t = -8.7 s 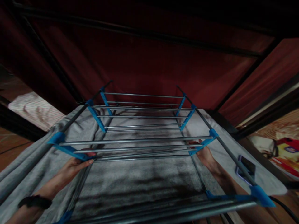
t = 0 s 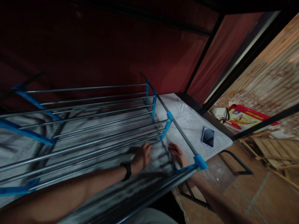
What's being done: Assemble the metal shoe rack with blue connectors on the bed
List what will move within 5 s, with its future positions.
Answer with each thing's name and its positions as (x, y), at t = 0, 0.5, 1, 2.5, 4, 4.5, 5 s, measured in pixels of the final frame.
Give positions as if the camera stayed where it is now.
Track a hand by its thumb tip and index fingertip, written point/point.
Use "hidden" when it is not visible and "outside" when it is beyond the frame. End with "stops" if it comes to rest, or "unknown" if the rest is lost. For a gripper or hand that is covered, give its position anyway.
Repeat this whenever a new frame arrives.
metal shoe rack with blue connectors: (110, 132) (111, 133) (111, 134) (111, 134) (103, 139) (93, 144) (84, 147)
left hand: (152, 158)/(155, 153) (148, 147)/(153, 144) (148, 147)/(152, 144) (148, 147)/(153, 144) (138, 166)/(144, 150) unknown
right hand: (171, 150)/(171, 146) (162, 143)/(161, 139) (161, 143)/(160, 138) (159, 142)/(160, 137) (158, 144)/(157, 141) unknown

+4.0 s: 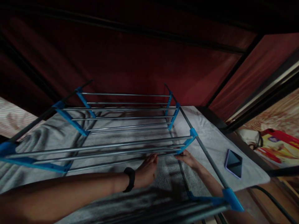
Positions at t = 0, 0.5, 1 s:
metal shoe rack with blue connectors: (127, 140) (124, 144) (115, 145)
left hand: (154, 176)/(160, 160) outside (61, 180)/(67, 170)

